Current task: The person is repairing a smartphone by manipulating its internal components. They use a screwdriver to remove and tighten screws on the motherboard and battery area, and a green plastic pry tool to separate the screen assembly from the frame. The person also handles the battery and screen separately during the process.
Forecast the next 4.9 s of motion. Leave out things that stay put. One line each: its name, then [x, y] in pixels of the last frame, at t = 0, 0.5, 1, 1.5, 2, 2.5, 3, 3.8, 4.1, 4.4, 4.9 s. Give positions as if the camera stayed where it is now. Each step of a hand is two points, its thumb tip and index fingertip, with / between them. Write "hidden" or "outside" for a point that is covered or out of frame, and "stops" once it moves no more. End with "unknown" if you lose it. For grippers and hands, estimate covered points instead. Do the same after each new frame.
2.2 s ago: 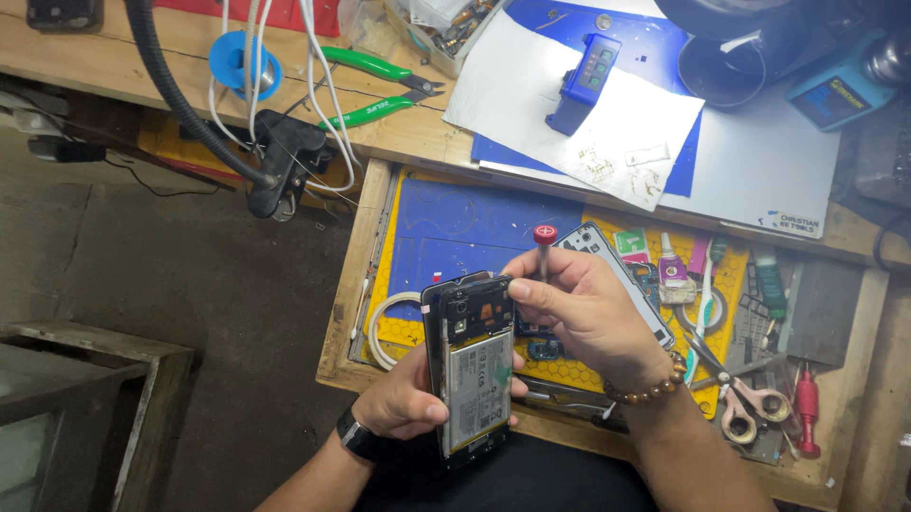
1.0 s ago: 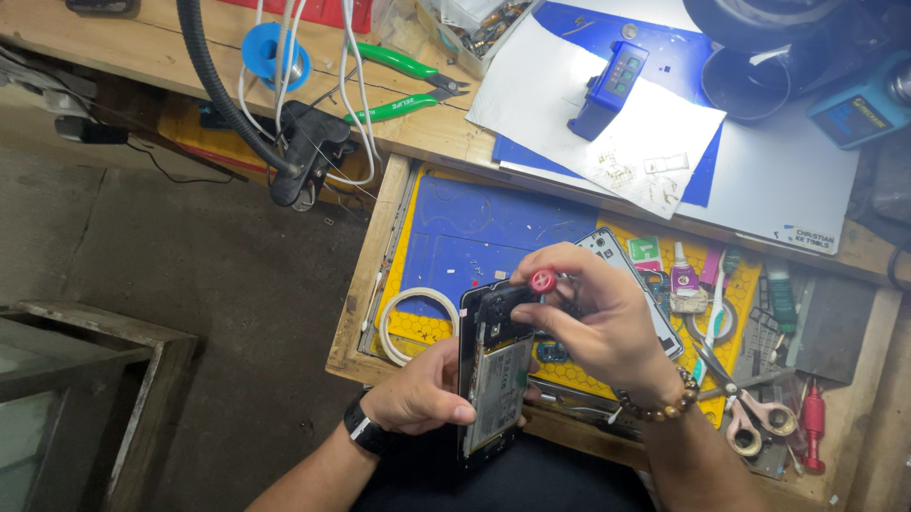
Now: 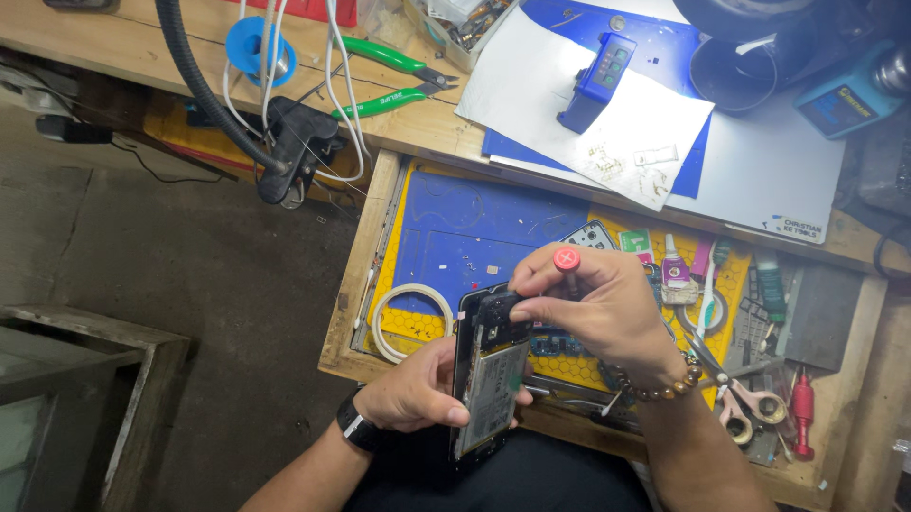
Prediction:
opened black smartphone with exposed battery: [491, 373] [393, 315] [386, 311] [413, 317] [487, 342] [493, 350] stops
silver precision screwdriver with red cap: [571, 280] [571, 275] [525, 303] [563, 288] [548, 266] [547, 261] [547, 261] [548, 262] [547, 263] [546, 262] [559, 270]
left hand: [465, 415]/[520, 344] [381, 362]/[419, 270] [378, 355]/[408, 264] [400, 355]/[436, 267] [463, 368]/[519, 304] [470, 370]/[528, 313] [472, 371]/[530, 312] [469, 369]/[529, 310] [470, 370]/[529, 310] [468, 369]/[527, 312] [479, 371]/[527, 313]
right hand: [522, 310]/[521, 289] [549, 275]/[544, 257] [503, 305]/[523, 274] [544, 296]/[581, 253] [551, 265]/[582, 234] [547, 260]/[581, 236] [547, 261]/[581, 237] [548, 262]/[582, 237] [544, 263]/[579, 238] [543, 264]/[579, 239] [545, 282]/[587, 250]

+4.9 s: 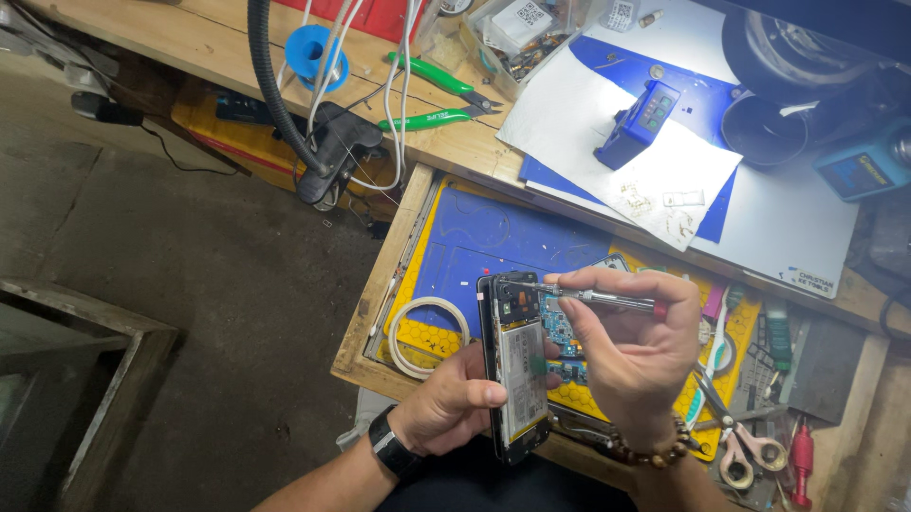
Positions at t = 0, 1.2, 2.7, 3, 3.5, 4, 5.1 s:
silver precision screwdriver with red cap: [589, 296] [613, 299] [619, 313] [624, 315] [636, 319] [630, 326] [637, 328]
left hand: [502, 387]/[544, 335] [513, 409]/[536, 336] [518, 412]/[541, 340] [523, 415]/[544, 343] stops
right hand: [574, 306]/[620, 280] [601, 303]/[640, 270] [611, 319]/[650, 301] [619, 312]/[641, 296] [633, 330]/[639, 301] [630, 328]/[634, 322] [637, 339]/[649, 321]

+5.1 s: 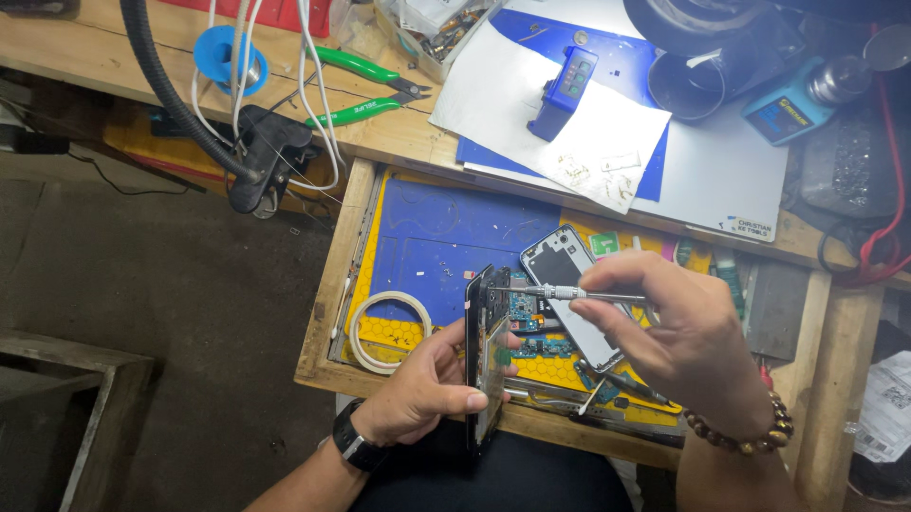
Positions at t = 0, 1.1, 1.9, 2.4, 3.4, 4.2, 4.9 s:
opened black smartphone with exposed battery: [487, 357] [488, 357] [361, 296] [347, 295] [447, 339] stops
silver precision screwdriver with red cap: [579, 293] [579, 293] [553, 287] [507, 314] [521, 279] stops
left hand: [484, 399]/[506, 321] [485, 397]/[506, 322] [358, 340]/[386, 255] [347, 337]/[373, 255] [424, 365]/[475, 294] [428, 367]/[483, 299] [426, 367]/[482, 297]
right hand: [580, 304]/[589, 284] [585, 301]/[598, 290] [534, 286]/[549, 266] [488, 313]/[496, 303] [530, 287]/[541, 274] [523, 280]/[532, 272] [522, 278]/[530, 270]

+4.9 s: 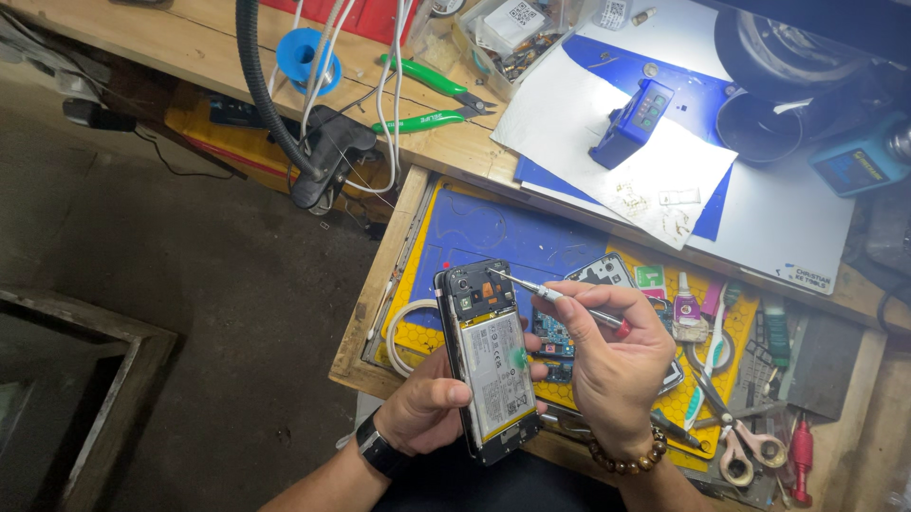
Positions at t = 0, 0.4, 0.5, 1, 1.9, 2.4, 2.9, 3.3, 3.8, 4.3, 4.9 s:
silver precision screwdriver with red cap: [562, 302] [562, 300] [561, 300] [562, 301] [562, 302] [559, 303] [576, 304] [600, 301] [608, 292] [609, 292] [616, 299]
left hand: [466, 385]/[521, 319] [466, 386]/[520, 319] [466, 386]/[520, 319] [467, 387]/[520, 320] [465, 389]/[520, 322] [463, 390]/[520, 326] [475, 400]/[520, 331] [493, 408]/[522, 332] [494, 405]/[520, 335] [496, 408]/[523, 338] [496, 413]/[525, 339]
right hand: [566, 305]/[576, 299] [565, 304]/[574, 297] [564, 304]/[574, 298] [564, 304]/[573, 298] [562, 307]/[571, 299] [562, 309]/[572, 301] [567, 310]/[577, 301] [589, 303]/[601, 273] [605, 295]/[623, 269] [603, 293]/[619, 270] [600, 305]/[624, 276]

